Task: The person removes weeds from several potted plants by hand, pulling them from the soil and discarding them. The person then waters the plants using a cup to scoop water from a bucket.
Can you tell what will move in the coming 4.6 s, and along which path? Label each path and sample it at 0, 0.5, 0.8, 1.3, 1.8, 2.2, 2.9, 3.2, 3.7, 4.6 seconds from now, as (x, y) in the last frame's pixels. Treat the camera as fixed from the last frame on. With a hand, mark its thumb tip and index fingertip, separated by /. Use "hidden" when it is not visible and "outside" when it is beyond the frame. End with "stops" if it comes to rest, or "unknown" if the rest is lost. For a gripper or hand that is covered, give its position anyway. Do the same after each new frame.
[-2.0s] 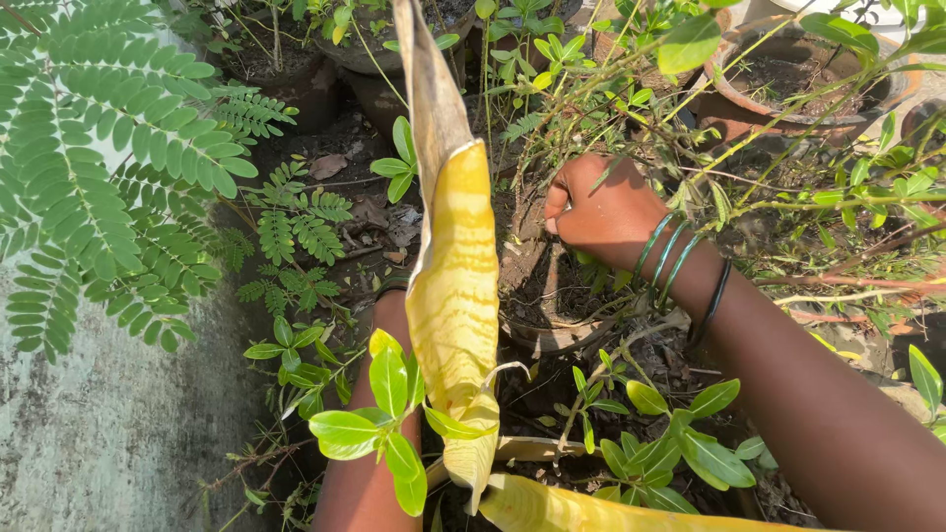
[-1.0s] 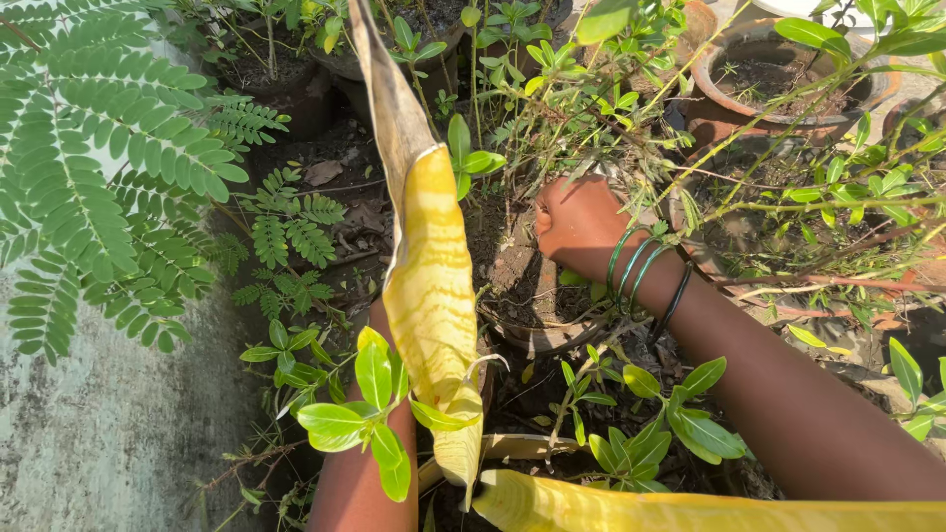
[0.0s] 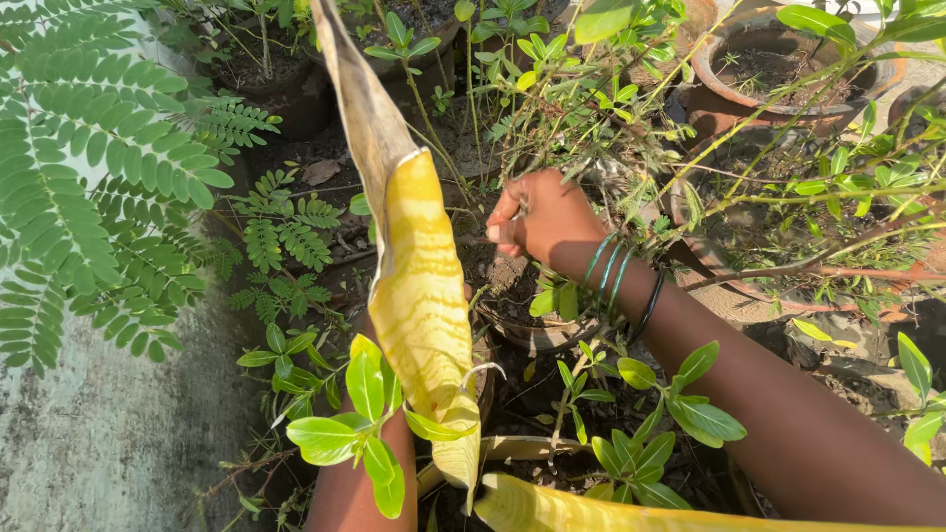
small bunch of weeds: (495, 244) (510, 219) (514, 225) (532, 216) (542, 244) (537, 258) (523, 272) (526, 257) (534, 248) (542, 272)
left hand: (456, 319)/(456, 306) (457, 322)/(457, 310) (453, 325)/(453, 313) (450, 324)/(450, 314) (462, 261)/(460, 244) (480, 268)/(474, 258) (478, 274)/(474, 264) (477, 279)/(473, 267) (472, 286)/(470, 275) (468, 295)/(468, 284)
right hand: (487, 230)/(494, 231) (518, 207)/(525, 207) (518, 213)/(521, 211) (547, 198)/(551, 198) (550, 236)/(552, 229) (547, 257)/(554, 245) (527, 266)/(518, 254) (539, 238)/(532, 233) (545, 239)/(540, 230) (546, 267)/(551, 251)

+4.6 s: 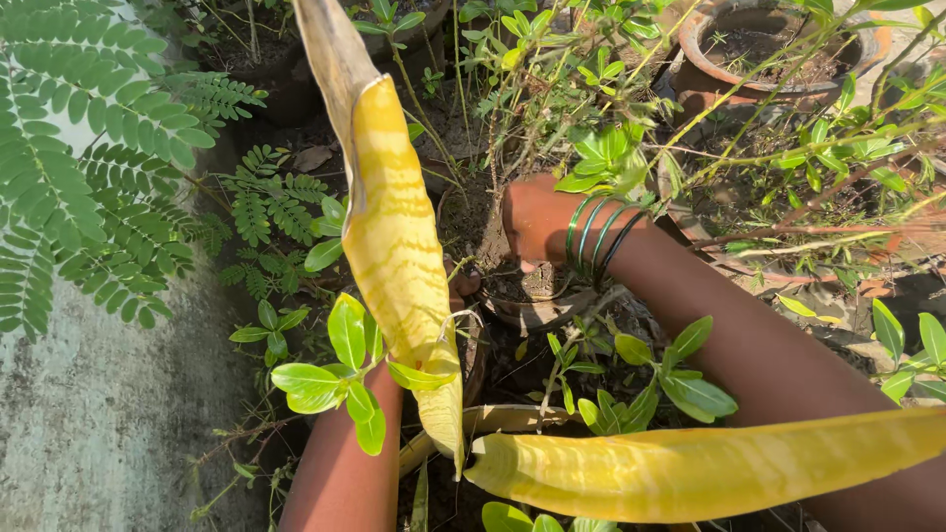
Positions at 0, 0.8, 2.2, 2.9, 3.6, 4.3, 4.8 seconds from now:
small bunch of weeds: (523, 267) (542, 248) (526, 238) (489, 261) (486, 259) (525, 267) (525, 271)
left hand: (450, 291)/(451, 281) (451, 297)/(454, 286) (444, 299)/(449, 289) (439, 301)/(444, 293) stops
right hand: (527, 263)/(532, 247) (552, 228)/(560, 208) (536, 221)/(528, 228) (485, 254)/(487, 251) (487, 253)/(486, 252) (533, 258)/(530, 257) (544, 257)/(539, 263)

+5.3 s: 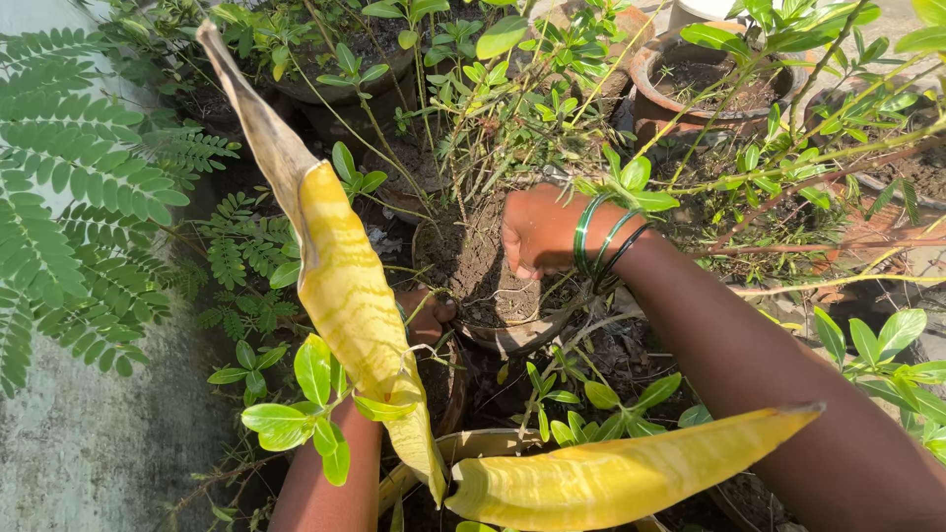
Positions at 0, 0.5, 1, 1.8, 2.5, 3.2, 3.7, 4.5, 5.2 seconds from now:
small bunch of weeds: (519, 276) (508, 280) (517, 265) (519, 274) (500, 258) (508, 263) (509, 266) (497, 267) (477, 241)
left hand: (419, 312)/(428, 304) (419, 316)/(428, 308) (418, 322)/(429, 315) (426, 313)/(437, 308) (432, 310)/(446, 305) (439, 321)/(454, 318) (427, 323)/(454, 316) (417, 331)/(435, 319) (381, 350)/(392, 333)
right hand: (535, 268)/(526, 268) (526, 267)/(530, 270) (525, 257)/(523, 255) (521, 265)/(527, 269) (514, 243)/(513, 248) (514, 246)/(518, 235) (515, 256)/(520, 250) (501, 255)/(496, 257) (492, 229)/(487, 233)

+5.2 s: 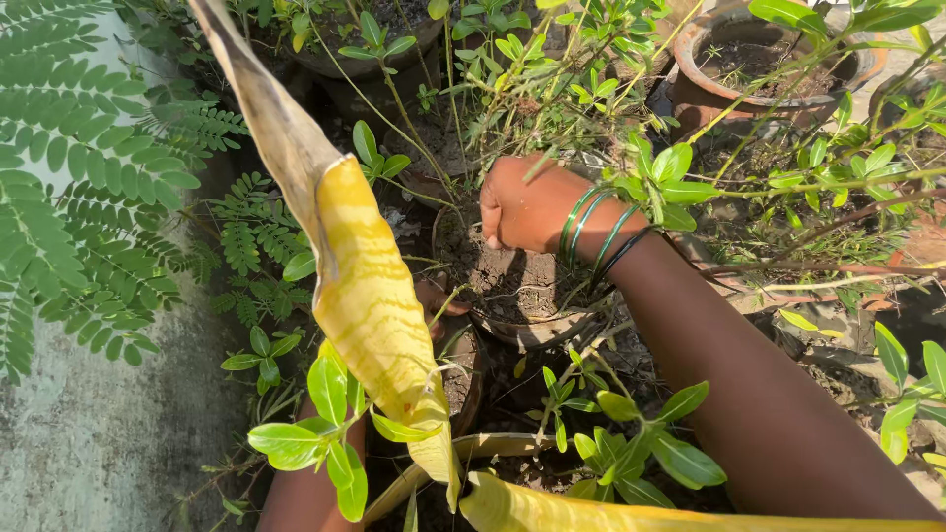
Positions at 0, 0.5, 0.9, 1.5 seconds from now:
small bunch of weeds: (492, 245) (516, 223) (505, 217) (497, 248)
left hand: (389, 355)/(401, 336) (430, 290)/(441, 271) (472, 177)/(477, 153) (443, 178)/(453, 118)
right hand: (508, 234)/(503, 238) (527, 228)/(520, 222) (506, 219)/(503, 213) (502, 236)/(510, 227)

